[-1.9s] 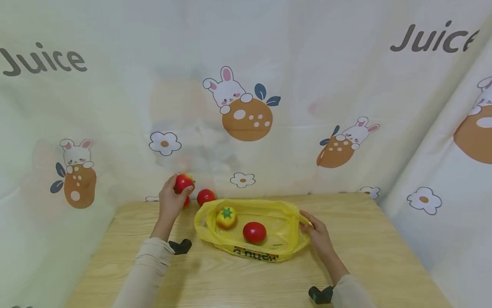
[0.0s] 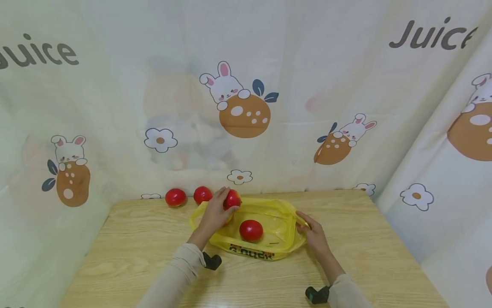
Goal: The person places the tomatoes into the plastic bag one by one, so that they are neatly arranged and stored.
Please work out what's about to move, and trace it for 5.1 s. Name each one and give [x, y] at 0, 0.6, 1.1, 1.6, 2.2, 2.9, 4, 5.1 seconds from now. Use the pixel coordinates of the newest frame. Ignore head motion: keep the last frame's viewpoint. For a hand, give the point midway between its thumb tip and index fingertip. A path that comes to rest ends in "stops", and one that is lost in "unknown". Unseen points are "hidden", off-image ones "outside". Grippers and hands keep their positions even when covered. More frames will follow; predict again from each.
red tomato with yellow top: [232, 199] [235, 204] [241, 210] [243, 214] [243, 221] [245, 226] stops
red tomato: [251, 230] [251, 230] [251, 230] [253, 233] [260, 236] stops
left hand: [243, 196] [246, 201] [252, 207] [254, 210] [255, 218] [233, 194] [220, 191] [213, 189]

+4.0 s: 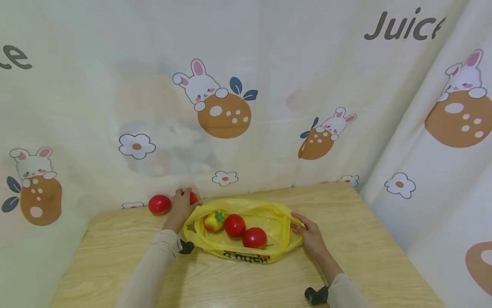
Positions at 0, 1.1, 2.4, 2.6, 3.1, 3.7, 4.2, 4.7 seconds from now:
red tomato with yellow top: [190, 199] [181, 198] [189, 188] [189, 189] [191, 189] [201, 192] [213, 207] [213, 216]
left hand: [206, 194] [197, 193] [205, 184] [205, 185] [207, 184] [216, 189] [230, 203] [229, 212]
right hand: [302, 217] [298, 216] [291, 214] [290, 213] [286, 213] [286, 214] stops

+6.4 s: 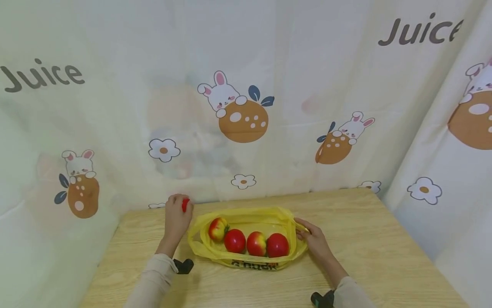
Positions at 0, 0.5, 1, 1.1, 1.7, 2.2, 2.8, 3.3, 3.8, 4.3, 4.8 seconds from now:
red tomato with yellow top: [184, 204] [184, 204] [182, 203] [182, 203] [185, 205] [180, 198] [188, 183] [193, 180] [207, 181] [224, 191] [236, 198]
left hand: [200, 199] [195, 196] [196, 202] [196, 200] [198, 202] [192, 195] [200, 180] [204, 177] [218, 180] [236, 189] [248, 196]

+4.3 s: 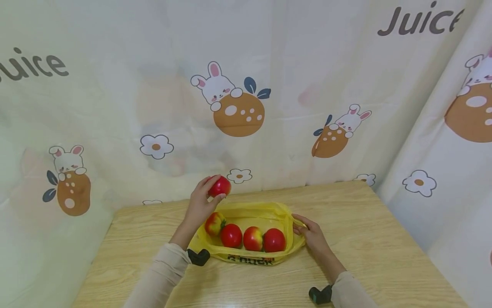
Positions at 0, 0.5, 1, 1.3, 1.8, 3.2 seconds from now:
red tomato with yellow top: [220, 187] [232, 194] [238, 198] [242, 201] [243, 204] [254, 217]
left hand: [232, 185] [244, 192] [250, 195] [254, 199] [255, 201] [267, 215]

